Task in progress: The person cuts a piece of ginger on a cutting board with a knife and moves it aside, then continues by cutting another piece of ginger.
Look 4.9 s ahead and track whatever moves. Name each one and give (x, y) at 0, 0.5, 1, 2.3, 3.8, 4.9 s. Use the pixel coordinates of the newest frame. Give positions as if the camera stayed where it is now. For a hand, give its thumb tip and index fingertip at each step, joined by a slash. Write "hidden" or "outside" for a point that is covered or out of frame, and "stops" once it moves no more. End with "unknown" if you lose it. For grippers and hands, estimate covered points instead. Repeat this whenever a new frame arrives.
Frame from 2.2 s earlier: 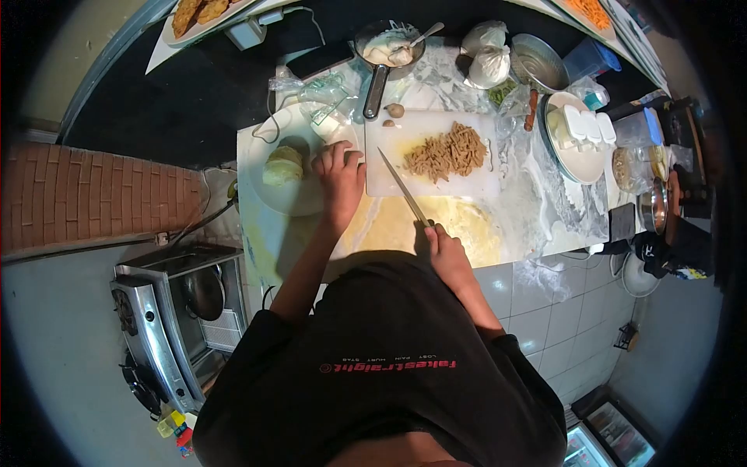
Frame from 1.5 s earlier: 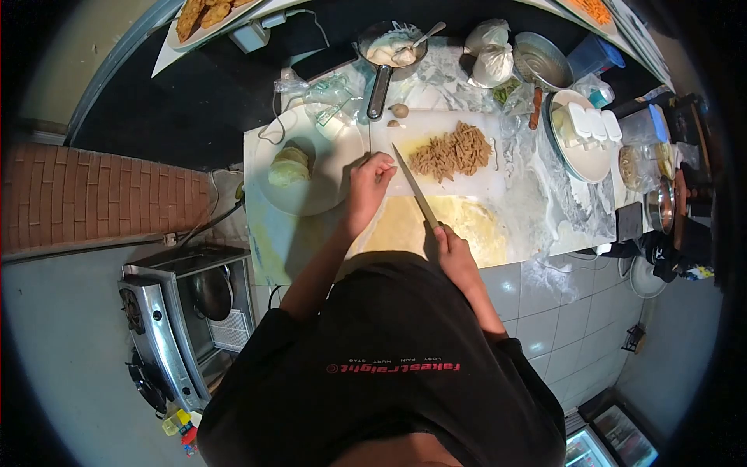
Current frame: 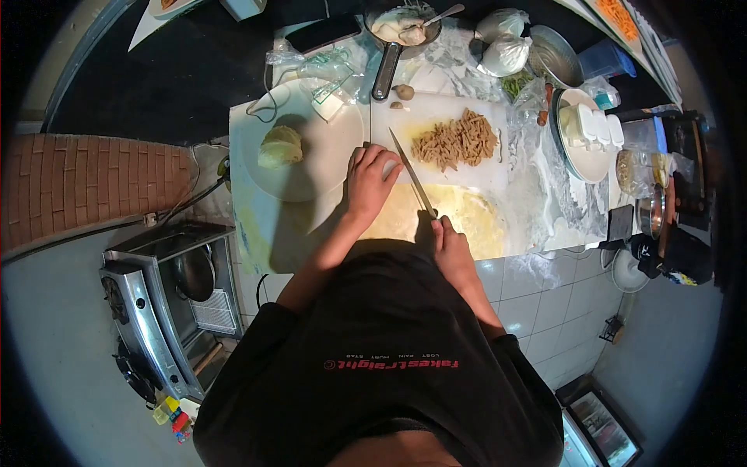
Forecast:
kitchen knife: (416, 180) (417, 176) (414, 177) (411, 177) (447, 173) (412, 174)
small ginger piece: (397, 105) (397, 105) (397, 105) (397, 105) (397, 104) (399, 168)
left hand: (399, 167)/(395, 161) (397, 166)/(395, 162) (398, 167)/(395, 164) (397, 167)/(396, 166) (398, 119)/(404, 104) (397, 168)/(394, 163)
right hand: (435, 223)/(439, 227) (432, 217)/(441, 219) (433, 220)/(439, 224) (431, 218)/(436, 224) (461, 222)/(462, 227) (431, 221)/(433, 221)

